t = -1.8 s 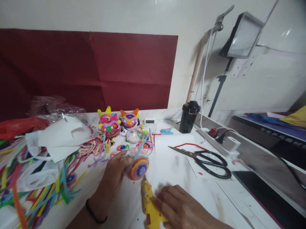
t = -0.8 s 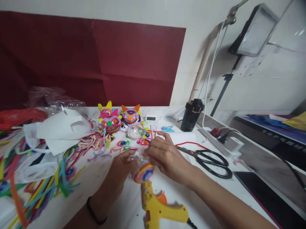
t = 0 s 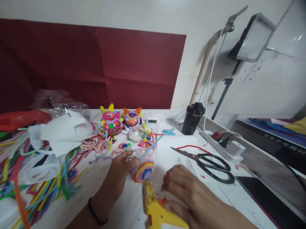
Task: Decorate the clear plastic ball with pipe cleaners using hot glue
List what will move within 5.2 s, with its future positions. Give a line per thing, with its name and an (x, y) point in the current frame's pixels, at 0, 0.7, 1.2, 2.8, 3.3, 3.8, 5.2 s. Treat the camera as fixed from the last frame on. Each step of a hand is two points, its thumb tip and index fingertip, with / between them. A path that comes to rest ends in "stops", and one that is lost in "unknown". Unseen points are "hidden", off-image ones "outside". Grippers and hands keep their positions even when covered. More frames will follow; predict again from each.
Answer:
yellow hot glue gun: (154, 210) (155, 209) (195, 180) hidden (179, 179) (176, 181) (177, 178)
right hand: (163, 201)/(163, 198) (167, 215)/(161, 199) (197, 204)/(179, 190) unknown

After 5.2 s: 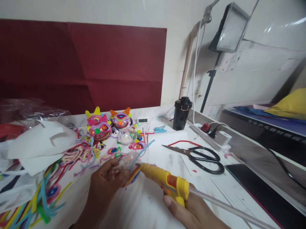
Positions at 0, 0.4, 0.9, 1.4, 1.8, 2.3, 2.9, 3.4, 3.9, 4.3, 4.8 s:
clear plastic ball with rainbow rings: (129, 169) (129, 169) (130, 169) (129, 168) (129, 169) (130, 169) (130, 170) (128, 169) (129, 169) (130, 170) (136, 163)
yellow hot glue gun: (166, 181) (167, 178) (169, 177) (167, 182) (166, 183) (168, 179) (171, 177) (166, 196) (149, 212) (144, 206) (144, 206)
light blue pipe cleaner: (141, 153) (139, 152) (139, 152) (142, 155) (142, 156) (141, 154) (140, 154) (133, 151) (134, 151) (135, 151) (139, 157)
right hand: (164, 199)/(158, 182) (166, 193)/(160, 180) (167, 191)/(157, 184) (165, 200)/(156, 187) (165, 201)/(155, 187) (168, 195)/(159, 196) (170, 191)/(166, 198) (167, 209)/(168, 207) outside/(153, 204) (143, 158)/(143, 152) (144, 153)/(147, 154)

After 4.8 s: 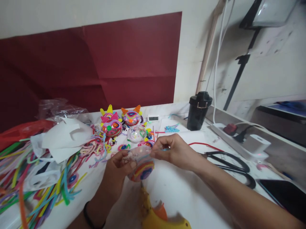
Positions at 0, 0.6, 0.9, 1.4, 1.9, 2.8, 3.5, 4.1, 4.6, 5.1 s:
clear plastic ball with rainbow rings: (141, 163) (150, 155) (150, 158) (148, 159) (146, 159) stops
light blue pipe cleaner: (144, 158) (151, 151) (151, 155) (149, 156) (147, 156) hidden (148, 163) (149, 162) stops
left hand: (138, 162)/(131, 155) (148, 151)/(142, 146) (148, 156)/(144, 148) (145, 156)/(143, 149) (142, 156)/(145, 147) (150, 161)/(149, 157) (151, 160)/(148, 156) (149, 160)/(144, 156) (149, 159)/(145, 155) unknown
right hand: (150, 154)/(153, 156) (158, 151)/(163, 149) (158, 156)/(157, 146) (154, 158)/(157, 151) (152, 157)/(156, 152) (150, 166)/(155, 153) (149, 165)/(153, 151) (150, 164)/(154, 149) stops

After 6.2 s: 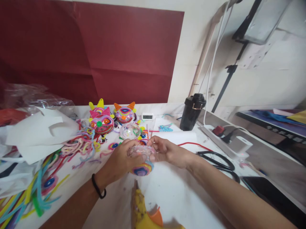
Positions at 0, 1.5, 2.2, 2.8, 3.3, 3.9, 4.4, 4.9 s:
clear plastic ball with rainbow rings: (142, 160) (146, 162) (144, 159) (126, 146) (118, 152) (128, 156) stops
yellow hot glue gun: (143, 216) (143, 216) (143, 216) (137, 212) (136, 218) (146, 208) (144, 209) (147, 206)
light blue pipe cleaner: (146, 163) (148, 165) (146, 164) (124, 143) (115, 148) (128, 158) hidden hidden
left hand: (145, 157)/(143, 153) (147, 160)/(143, 156) (145, 160)/(144, 157) (125, 143)/(122, 143) (114, 149)/(111, 149) (125, 158)/(123, 157) (129, 163)/(126, 160) (129, 165)/(125, 161)
right hand: (148, 161)/(149, 149) (149, 162)/(148, 144) (147, 159)/(145, 139) (142, 215)/(141, 210) (141, 218)/(137, 209) outside/(149, 201) outside/(152, 201) outside/(154, 205)

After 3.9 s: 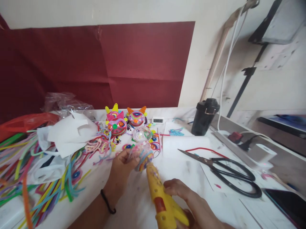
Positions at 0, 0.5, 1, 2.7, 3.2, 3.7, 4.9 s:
yellow hot glue gun: (163, 201) (162, 201) (163, 201) hidden hidden (168, 192) (172, 189)
left hand: (141, 158)/(139, 156) (144, 162)/(141, 159) stops
right hand: (170, 224)/(165, 196) (179, 226)/(168, 196) (177, 224)/(169, 202) unknown

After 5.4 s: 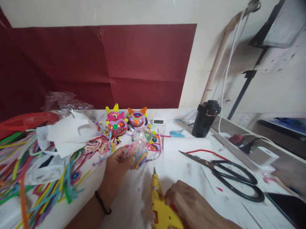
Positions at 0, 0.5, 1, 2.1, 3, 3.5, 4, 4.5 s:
clear plastic ball with rainbow rings: (137, 155) (141, 158) (142, 159) (150, 171) (154, 179) (155, 183) (153, 181) (153, 181)
light blue pipe cleaner: (139, 156) (145, 161) (145, 165) (150, 172) (153, 175) stops
left hand: (137, 157)/(135, 154) (140, 163)/(138, 163) (141, 165)/(140, 165) (148, 172)/(145, 164) (152, 170)/(148, 169) (153, 172)/(150, 170) (153, 170)/(148, 168) (153, 173)/(150, 171)
right hand: outside/(167, 210) (161, 175)/(158, 175) (151, 157)/(153, 163) (151, 169)/(152, 146) (150, 170)/(154, 150) (151, 173)/(153, 151) stops

